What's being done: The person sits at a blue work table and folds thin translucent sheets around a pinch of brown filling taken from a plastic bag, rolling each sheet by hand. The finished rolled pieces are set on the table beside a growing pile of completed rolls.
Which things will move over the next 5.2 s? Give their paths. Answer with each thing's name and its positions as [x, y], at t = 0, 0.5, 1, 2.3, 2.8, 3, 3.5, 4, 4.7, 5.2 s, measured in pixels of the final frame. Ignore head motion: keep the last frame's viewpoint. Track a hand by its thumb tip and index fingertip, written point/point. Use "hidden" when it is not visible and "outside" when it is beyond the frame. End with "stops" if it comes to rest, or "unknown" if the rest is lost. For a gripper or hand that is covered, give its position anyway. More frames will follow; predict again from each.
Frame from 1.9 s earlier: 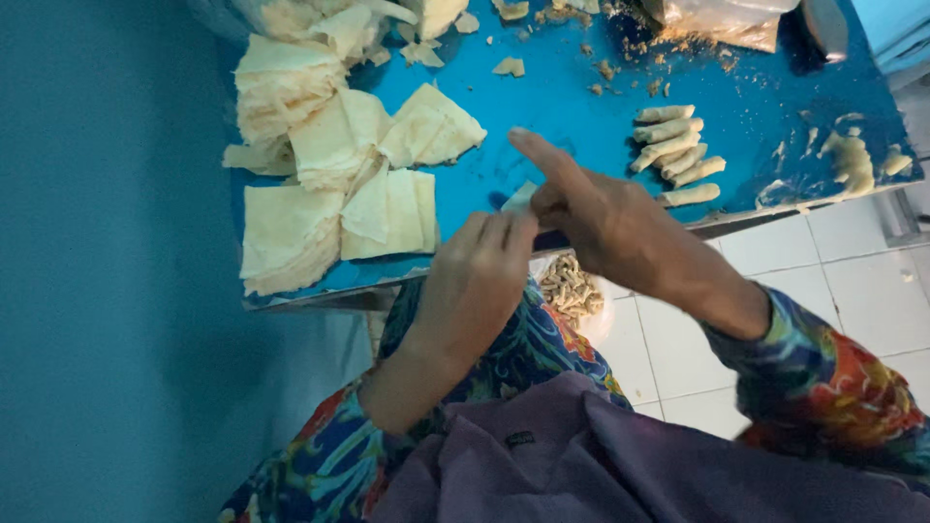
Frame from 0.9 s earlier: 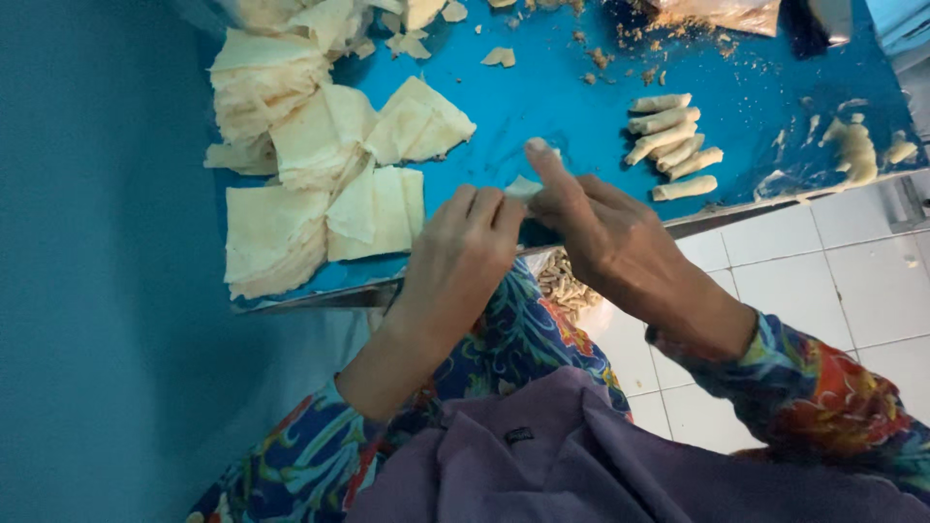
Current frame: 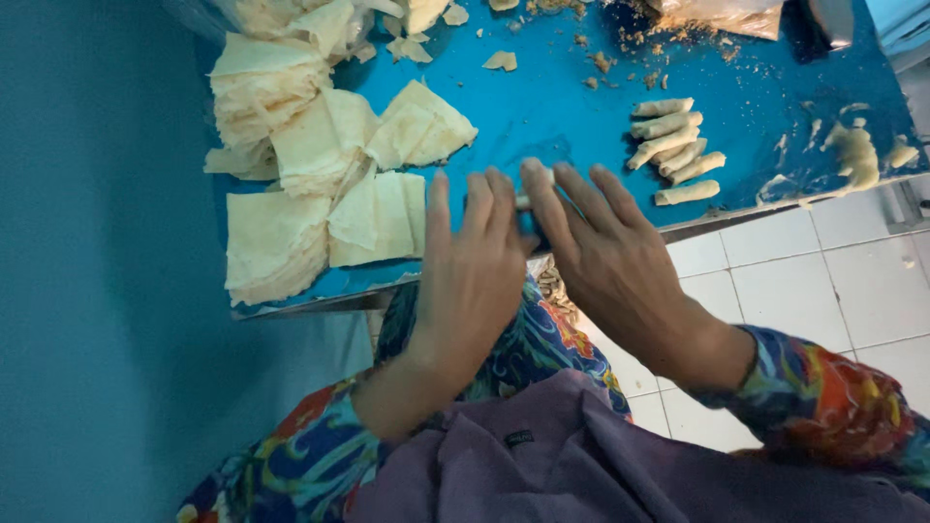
thin sheet rolled around filling: [523, 203] [584, 170] [698, 153] stops
thin translucent wrapper sheet: hidden hidden hidden [534, 204] [578, 42] [582, 198] [491, 199] [487, 192] [555, 200] [555, 200]
left hand: [517, 231]/[505, 174] [413, 154]/[403, 155] [387, 120]/[391, 134] [439, 158]/[424, 117] [474, 162]/[478, 126] [549, 195]/[532, 126] [478, 190]/[484, 189] [473, 182]/[477, 179] [515, 195]/[499, 152] [519, 261]/[524, 226]
right hand: [567, 233]/[532, 167] [589, 163]/[610, 68] [713, 147]/[760, 60] [574, 197]/[529, 82] [605, 56]/outside [588, 169]/[556, 41] [583, 174]/[581, 53] [562, 179]/[540, 74] [601, 178]/[617, 64] [914, 205]/[853, 163]

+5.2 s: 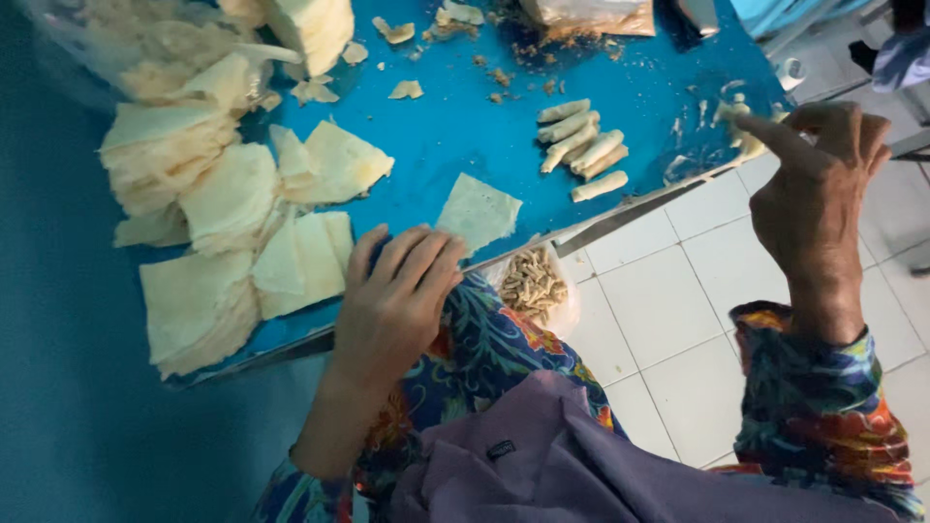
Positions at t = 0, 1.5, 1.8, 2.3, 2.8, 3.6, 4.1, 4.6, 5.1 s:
left hand: [460, 276]/[458, 241] [457, 274]/[469, 239] [462, 271]/[472, 238] [466, 269]/[472, 238] [459, 269]/[469, 235] [455, 266]/[463, 236] [458, 268]/[459, 241] [452, 248]/[431, 232] [456, 245]/[435, 219]
right hand: [801, 162]/[743, 133] [526, 208]/[470, 178] [531, 191]/[489, 162] [541, 225]/[498, 174] [541, 178]/[494, 143] [620, 74]/[569, 69] outside outside [505, 97]/[511, 60]

